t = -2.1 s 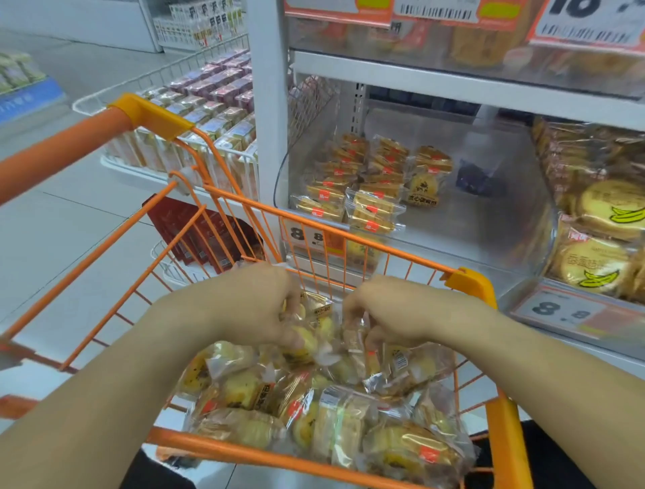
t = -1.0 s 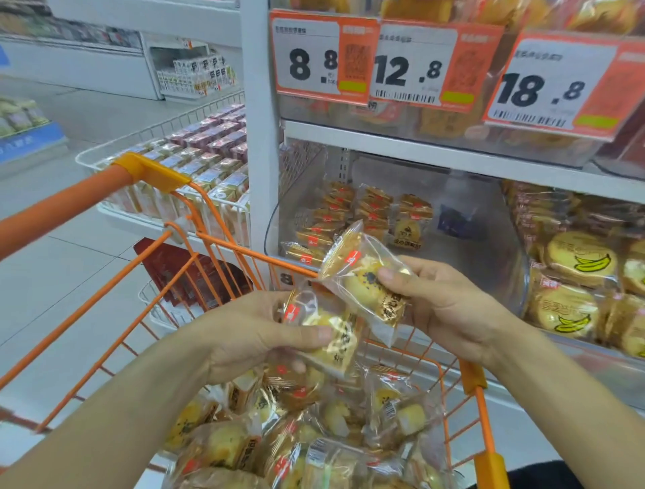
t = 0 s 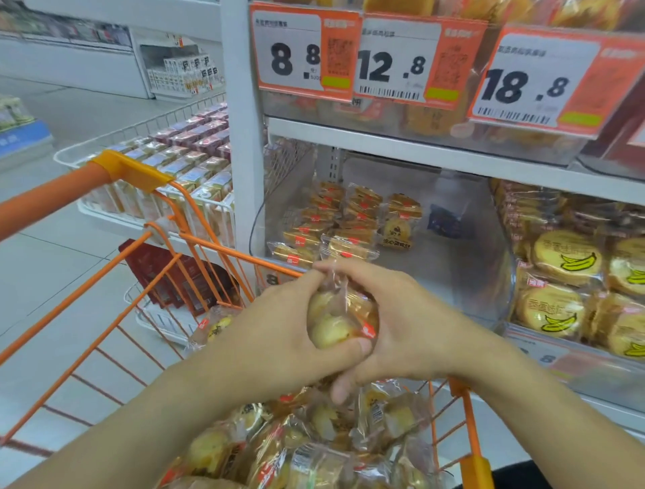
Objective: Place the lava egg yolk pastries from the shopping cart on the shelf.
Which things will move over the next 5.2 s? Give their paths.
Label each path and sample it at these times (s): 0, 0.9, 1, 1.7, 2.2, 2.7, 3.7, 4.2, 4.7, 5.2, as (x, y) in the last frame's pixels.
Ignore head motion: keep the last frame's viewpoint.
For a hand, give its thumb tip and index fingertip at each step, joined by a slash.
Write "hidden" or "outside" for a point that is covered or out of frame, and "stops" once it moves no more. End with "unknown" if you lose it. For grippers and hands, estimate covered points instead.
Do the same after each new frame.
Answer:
wrapped egg yolk pastry: (341, 300) (398, 235) (395, 232) (397, 232) (397, 232) (397, 232) hidden hidden hidden hidden
wrapped egg yolk pastry: (341, 325) (396, 250) (395, 249) (391, 250) (392, 257) (392, 257) hidden hidden hidden hidden
wrapped egg yolk pastry: (395, 416) (395, 416) (395, 416) (395, 416) (380, 412) (371, 359) (413, 256) (395, 266) (401, 269) (401, 269)
left hand: (374, 342)/(349, 301) (377, 275)/(363, 248) (378, 273)/(364, 248) (377, 274)/(363, 249) (375, 276)/(360, 253) (367, 246)/(359, 255) (382, 262)/(374, 256) (377, 264)/(372, 257) (275, 375)/(253, 331) (223, 388)/(192, 374)
right hand: (333, 401)/(307, 263) (391, 277)/(395, 218) (388, 278)/(394, 217) (379, 272)/(404, 237) (373, 428)/(361, 378) (380, 351)/(368, 331) (422, 239)/(401, 219) (396, 254)/(397, 233) (298, 384)/(300, 360) (279, 374)/(287, 362)

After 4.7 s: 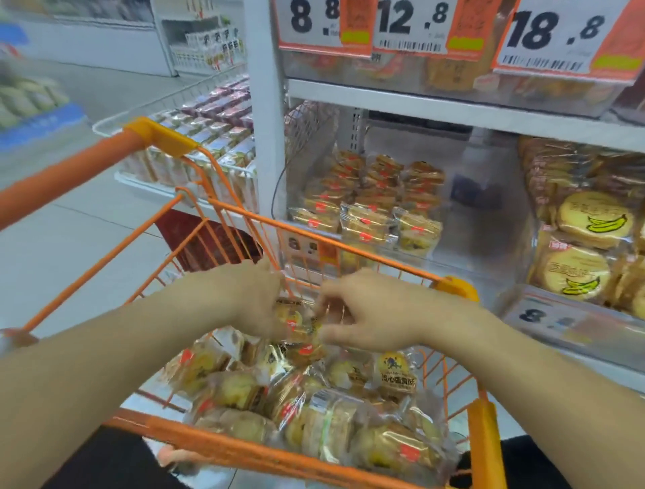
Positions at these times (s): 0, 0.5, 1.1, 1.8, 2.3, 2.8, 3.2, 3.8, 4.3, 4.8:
wrapped egg yolk pastry: hidden (233, 340) (335, 279) (427, 232) (415, 243) (420, 237) (420, 237) hidden hidden hidden
wrapped egg yolk pastry: (197, 365) (197, 365) (197, 365) (197, 365) (197, 365) (197, 365) (205, 351) (375, 248) (418, 245) (417, 235)
left hand: (295, 327)/(275, 291) (249, 336)/(222, 322) (337, 226)/(329, 236) (399, 247)/(380, 227) (396, 249)/(374, 234) (250, 328)/(232, 308) (215, 340)/(220, 321) (381, 218)/(377, 214) (385, 234)/(378, 234) (410, 238)/(415, 206)
right hand: (316, 333)/(318, 314) (299, 326)/(306, 317) (330, 254)/(328, 268) (434, 236)/(449, 217) (422, 244)/(440, 242) (312, 267)/(325, 264) (279, 317)/(289, 309) (375, 258)/(376, 203) (413, 255)/(422, 225) (405, 235)/(414, 243)

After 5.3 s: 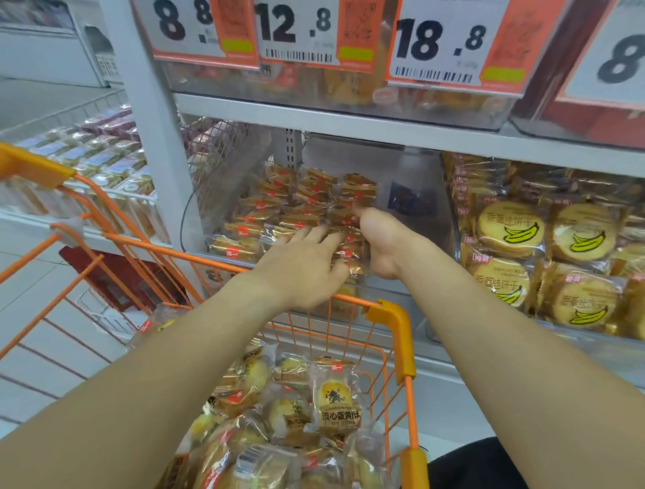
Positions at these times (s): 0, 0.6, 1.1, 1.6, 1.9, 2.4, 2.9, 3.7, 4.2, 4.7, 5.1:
wrapped egg yolk pastry: hidden hidden (175, 325) (258, 293) (318, 259) (393, 199) (388, 205) (378, 215) (378, 215) (378, 215) hidden
wrapped egg yolk pastry: hidden (209, 365) (209, 365) (209, 365) (209, 365) (209, 365) (209, 365) (209, 365) (215, 362) (279, 249) (395, 196)
left hand: (344, 258)/(341, 229) (198, 362)/(179, 332) (185, 321)/(165, 322) (209, 312)/(258, 250) (299, 274)/(301, 252) (371, 236)/(357, 200) (369, 236)/(354, 207) (249, 305)/(244, 311) (218, 381)/(176, 363) (251, 239)/(248, 245) (350, 251)/(348, 215)
right hand: (348, 206)/(329, 223) (228, 348)/(236, 333) (232, 355)/(237, 345) (255, 264)/(237, 264) (306, 278)/(299, 229) (404, 212)/(401, 175) (394, 191)/(393, 189) (271, 312)/(283, 313) (232, 376)/(254, 364) (256, 280)/(269, 245) (411, 211)/(406, 192)

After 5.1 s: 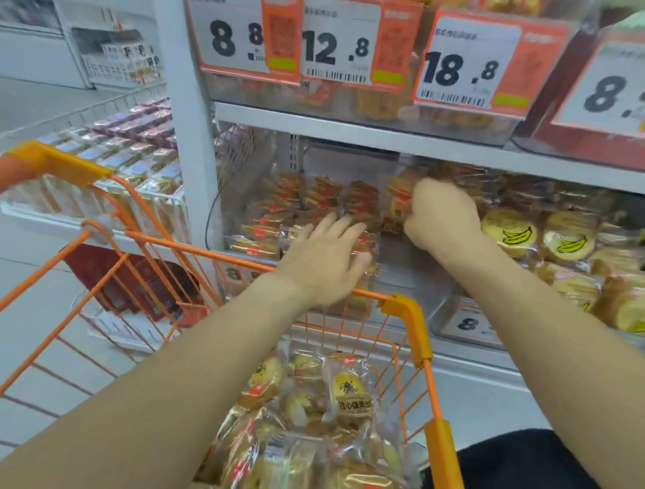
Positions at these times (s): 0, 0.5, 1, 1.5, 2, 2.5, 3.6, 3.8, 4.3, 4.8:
wrapped egg yolk pastry: (403, 202) (399, 217) (398, 218) (397, 219) (395, 220) (395, 220) hidden hidden hidden hidden
wrapped egg yolk pastry: hidden hidden hidden hidden (249, 401) (285, 335) (406, 212) (395, 223) (393, 225) (395, 230)
left hand: (367, 250)/(362, 218) (363, 251)/(357, 233) (362, 253)/(358, 234) (358, 252)/(358, 245) (304, 379)/(256, 394) (262, 350)/(316, 303) (372, 261)/(363, 235) (371, 262)/(362, 239) (372, 261)/(361, 239) (340, 254)/(354, 259)
right hand: (419, 215)/(414, 198) (400, 217)/(398, 189) (399, 216)/(396, 190) (386, 216)/(389, 195) (311, 379)/(309, 372) (289, 311)/(284, 312) (429, 221)/(419, 188) (404, 209)/(401, 201) (400, 230)/(396, 199) (370, 264)/(373, 266)

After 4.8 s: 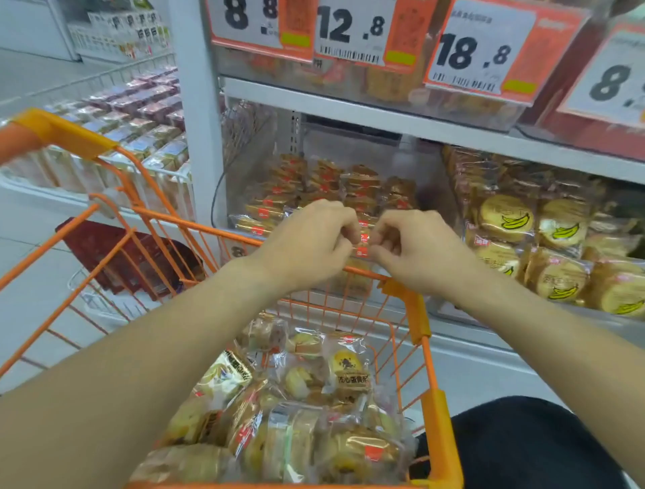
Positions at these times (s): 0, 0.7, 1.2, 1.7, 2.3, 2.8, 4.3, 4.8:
wrapped egg yolk pastry: hidden (306, 349) (301, 348) (292, 284) (269, 269) (276, 251) (285, 230) (360, 233)
wrapped egg yolk pastry: (348, 366) (348, 366) (346, 364) (340, 261) (311, 265) (352, 245) (302, 216) (361, 272)
left hand: (345, 236)/(358, 241) (313, 366)/(295, 346) (287, 349)/(290, 335) (280, 277)/(283, 279) (278, 238)/(256, 232) (297, 281)/(297, 268) (293, 208)/(289, 204) (363, 295)/(352, 222)
right hand: (374, 246)/(376, 248) (347, 371)/(339, 355) (339, 362)/(340, 341) (355, 220)/(323, 239) (331, 226)/(299, 244) (355, 206)/(340, 214) (305, 247)/(305, 216) (344, 259)/(348, 207)

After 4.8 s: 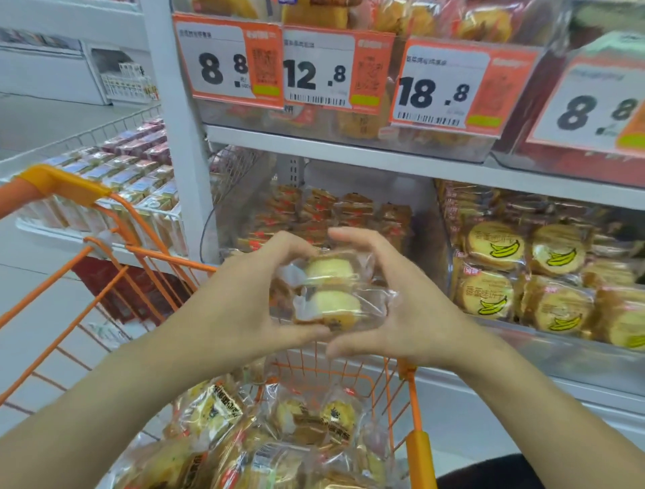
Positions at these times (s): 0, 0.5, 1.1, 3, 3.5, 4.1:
wrapped egg yolk pastry: (333, 269) (393, 226) (384, 246) hidden hidden hidden
wrapped egg yolk pastry: (340, 307) (391, 243) (385, 268) hidden hidden hidden
wrapped egg yolk pastry: hidden hidden hidden (345, 334) (321, 283) (303, 306)
wrapped egg yolk pastry: hidden hidden hidden (270, 402) (285, 345) (276, 363)
left hand: (333, 334)/(323, 259) (380, 273)/(354, 238) (379, 276)/(354, 247) (267, 412)/(233, 395) (234, 337)/(250, 345) (258, 268)/(277, 296)
right hand: (318, 296)/(323, 243) (401, 241)/(398, 208) (396, 262)/(398, 216) (349, 308)/(331, 313) (342, 242)/(301, 265) (284, 338)/(275, 297)

